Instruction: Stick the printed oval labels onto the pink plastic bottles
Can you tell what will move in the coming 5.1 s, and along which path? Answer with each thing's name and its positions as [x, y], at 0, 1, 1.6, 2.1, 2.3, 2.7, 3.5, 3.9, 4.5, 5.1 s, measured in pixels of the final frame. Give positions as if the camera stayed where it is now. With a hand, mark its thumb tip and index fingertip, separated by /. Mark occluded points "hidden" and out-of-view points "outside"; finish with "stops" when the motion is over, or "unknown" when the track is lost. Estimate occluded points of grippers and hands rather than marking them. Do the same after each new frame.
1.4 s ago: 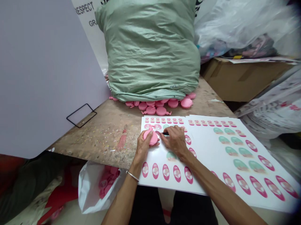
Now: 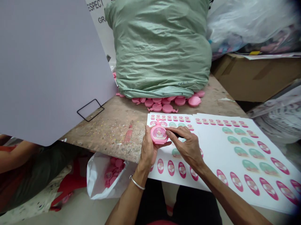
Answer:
pink plastic bottle: [159, 134] [144, 138] [128, 134] stops
pink plastic bottle: [167, 109] [167, 109] [160, 129] [147, 136] [149, 139] [154, 146] [144, 129] [149, 125] [152, 123] [152, 123]
black tweezers: [173, 131] [174, 119] [173, 121] [161, 128] [160, 129] [162, 126] [158, 127] [167, 130] [165, 124] [161, 128]
white sheet of printed labels: [175, 152] [175, 152] [175, 152] [175, 152] [175, 152] [175, 152] [175, 152] [181, 150] stops
round pink printed label: [159, 133] [145, 137] [128, 133] stops
left hand: [148, 126]/[160, 125] [142, 129]/[144, 132] [160, 136]/[160, 123] [146, 129]/[147, 129] unknown
right hand: [167, 132]/[164, 129] [165, 121]/[169, 115] [170, 125]/[170, 125] [161, 128]/[161, 129] [161, 128]/[161, 130] [159, 128]/[161, 128] [159, 126]/[161, 128] [163, 130]/[169, 128] [160, 128]/[167, 126] [161, 128]/[162, 129]

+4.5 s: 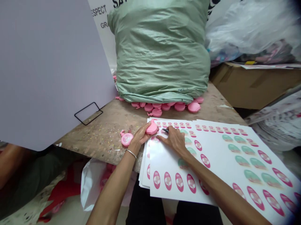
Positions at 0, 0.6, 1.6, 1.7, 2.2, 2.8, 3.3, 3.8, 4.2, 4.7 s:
pink plastic bottle: [152, 128] [152, 128] [151, 128] [152, 127] [161, 148] [166, 152] [166, 152] [167, 153] [165, 153] [137, 142]
black tweezers: [166, 130] [162, 134] [170, 129] [175, 127] [179, 143] [181, 147] [181, 146] [181, 146] [181, 137] [173, 117]
round pink printed label: [155, 138] [155, 138] [160, 133] [163, 130] [168, 154] [171, 159] [170, 157] [169, 155] [166, 154] [137, 142]
left hand: [152, 122]/[155, 123] [150, 122]/[154, 122] [150, 122]/[154, 122] [152, 122]/[154, 122] [154, 137]/[163, 138] [157, 139]/[168, 141] [156, 139]/[169, 141] [156, 138]/[169, 141] [170, 151]/[169, 145] [142, 139]/[138, 137]
right hand: [160, 133]/[168, 131] [161, 134]/[162, 135] [163, 129]/[167, 131] [167, 127]/[168, 128] [173, 144]/[171, 139] [174, 147]/[171, 143] [174, 146]/[172, 142] [173, 146]/[172, 142] [183, 139]/[179, 131] [165, 121]/[169, 116]

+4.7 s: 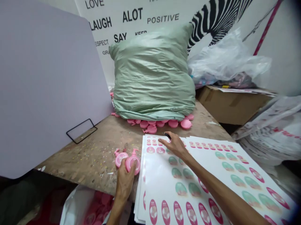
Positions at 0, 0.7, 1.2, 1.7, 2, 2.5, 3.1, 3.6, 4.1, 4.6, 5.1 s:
pink plastic bottle: [133, 164] [127, 158] stops
pink plastic bottle: [151, 129] [148, 151] [134, 172] [156, 151] [156, 157] [153, 161] [151, 158] [154, 165] [160, 169] stops
black tweezers: [167, 135] [155, 151] [175, 210] [170, 145] [170, 153] [168, 157] [175, 155] [175, 150] [177, 167] stops
white sheet of printed labels: [176, 181] [176, 181] [175, 186] [178, 180] [178, 190] [180, 200] stops
round pink printed label: [133, 164] [127, 157] stops
round pink printed label: [160, 151] [160, 151] [160, 151] [160, 151] [160, 151] [161, 153] [163, 156] [163, 153] [163, 172] stops
left hand: [138, 161]/[133, 159] [152, 157]/[145, 143] [138, 164]/[137, 160] [159, 143]/[158, 145] [158, 149]/[157, 151] [154, 153]/[155, 155] [152, 152]/[152, 152] [155, 157]/[156, 156] [151, 158]/[162, 159] [151, 157]/[163, 157] [150, 157]/[161, 155]
right hand: [160, 140]/[163, 134] [146, 150]/[151, 158] outside/[168, 190] [171, 145]/[170, 147] [169, 153]/[169, 155] [164, 157]/[169, 159] [167, 153]/[171, 156] [167, 149]/[169, 153] [168, 165]/[163, 162] stops

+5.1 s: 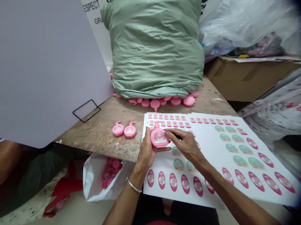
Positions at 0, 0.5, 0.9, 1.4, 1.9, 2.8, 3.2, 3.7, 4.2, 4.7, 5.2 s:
pink plastic bottle: [159, 138] [160, 138] [159, 138] [159, 137] [160, 137] [161, 143] [163, 146] [166, 149] [163, 148] stops
black tweezers: [175, 135] [176, 134] [176, 135] [176, 135] [177, 136] [172, 139] [179, 140] [181, 138] [176, 146] [175, 147] [174, 148]
round pink printed label: [160, 137] [160, 136] [159, 136] [159, 137] [160, 135] [159, 144] [161, 145] [166, 148] [163, 149] [163, 150] [163, 152]
left hand: [149, 127]/[161, 127] [149, 127]/[161, 126] [148, 126]/[160, 126] [149, 126]/[162, 127] [167, 137]/[163, 129] [154, 130]/[165, 129] [161, 135]/[168, 135] [164, 135]/[171, 135] [157, 135]/[170, 141] [155, 136]/[168, 142] [155, 136]/[172, 142]
right hand: [166, 133]/[163, 131] [166, 133]/[163, 131] [165, 133]/[162, 131] [165, 133]/[162, 131] [168, 132]/[164, 132] [176, 141]/[166, 134] [171, 144]/[173, 127] [170, 142]/[170, 140] [166, 146]/[168, 149] [166, 149]/[168, 149] [165, 150]/[167, 151]

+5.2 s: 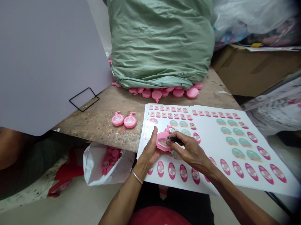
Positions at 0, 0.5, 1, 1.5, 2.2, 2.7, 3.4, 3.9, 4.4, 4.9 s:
pink plastic bottle: [164, 141] [164, 140] [164, 140] [163, 138] [169, 139] [157, 145] [126, 122] [125, 130] stops
pink plastic bottle: [157, 95] [157, 95] [157, 95] [157, 95] [157, 95] [157, 95] [156, 99] [150, 143] [151, 126] [150, 125]
black tweezers: [175, 139] [175, 140] [175, 138] [177, 135] [188, 127] [173, 120] [171, 101] [184, 139] [163, 120] [165, 122]
white sheet of printed labels: [174, 148] [174, 148] [174, 148] [174, 148] [174, 148] [174, 148] [174, 148] [176, 148] [181, 151] [180, 152]
round pink printed label: [165, 142] [164, 142] [165, 140] [164, 138] [170, 137] [156, 143] [135, 134] [125, 129] stops
left hand: [156, 127]/[173, 134] [155, 127]/[173, 133] [154, 126]/[172, 131] [168, 136]/[169, 132] [174, 137]/[175, 132] [160, 142]/[161, 136] [131, 116]/[128, 110] [156, 139]/[156, 138] [153, 118]/[152, 120] [152, 118]/[153, 119]
right hand: [167, 140]/[168, 142] [166, 140]/[168, 142] [167, 139]/[169, 141] [170, 135]/[169, 138] [180, 129]/[191, 115] [161, 122]/[164, 115] [165, 105]/[167, 108] [182, 141]/[181, 133] [164, 118]/[164, 120] [164, 121]/[164, 124]

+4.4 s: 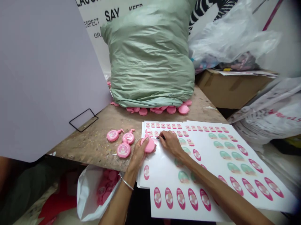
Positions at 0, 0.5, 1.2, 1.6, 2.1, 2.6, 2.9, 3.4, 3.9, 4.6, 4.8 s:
pink plastic bottle: [149, 145] [148, 144] [147, 143] [144, 144] [155, 151] stops
black tweezers: [160, 137] [161, 139] [164, 138] [169, 131] [170, 146] stops
round pink printed label: hidden hidden [154, 141] [157, 131] [157, 148] [156, 151] stops
left hand: [150, 137]/[149, 138] [149, 137]/[150, 138] [148, 136]/[149, 138] [145, 137]/[145, 135] [148, 141]/[158, 141] [149, 141]/[158, 142] [148, 141]/[158, 141] [148, 141]/[159, 141] [148, 140]/[159, 141] [147, 140]/[159, 141] [154, 143]/[160, 142]
right hand: [160, 136]/[160, 138] [161, 138]/[161, 141] [158, 138]/[163, 139] [163, 130]/[162, 132] [163, 146]/[159, 144] stops

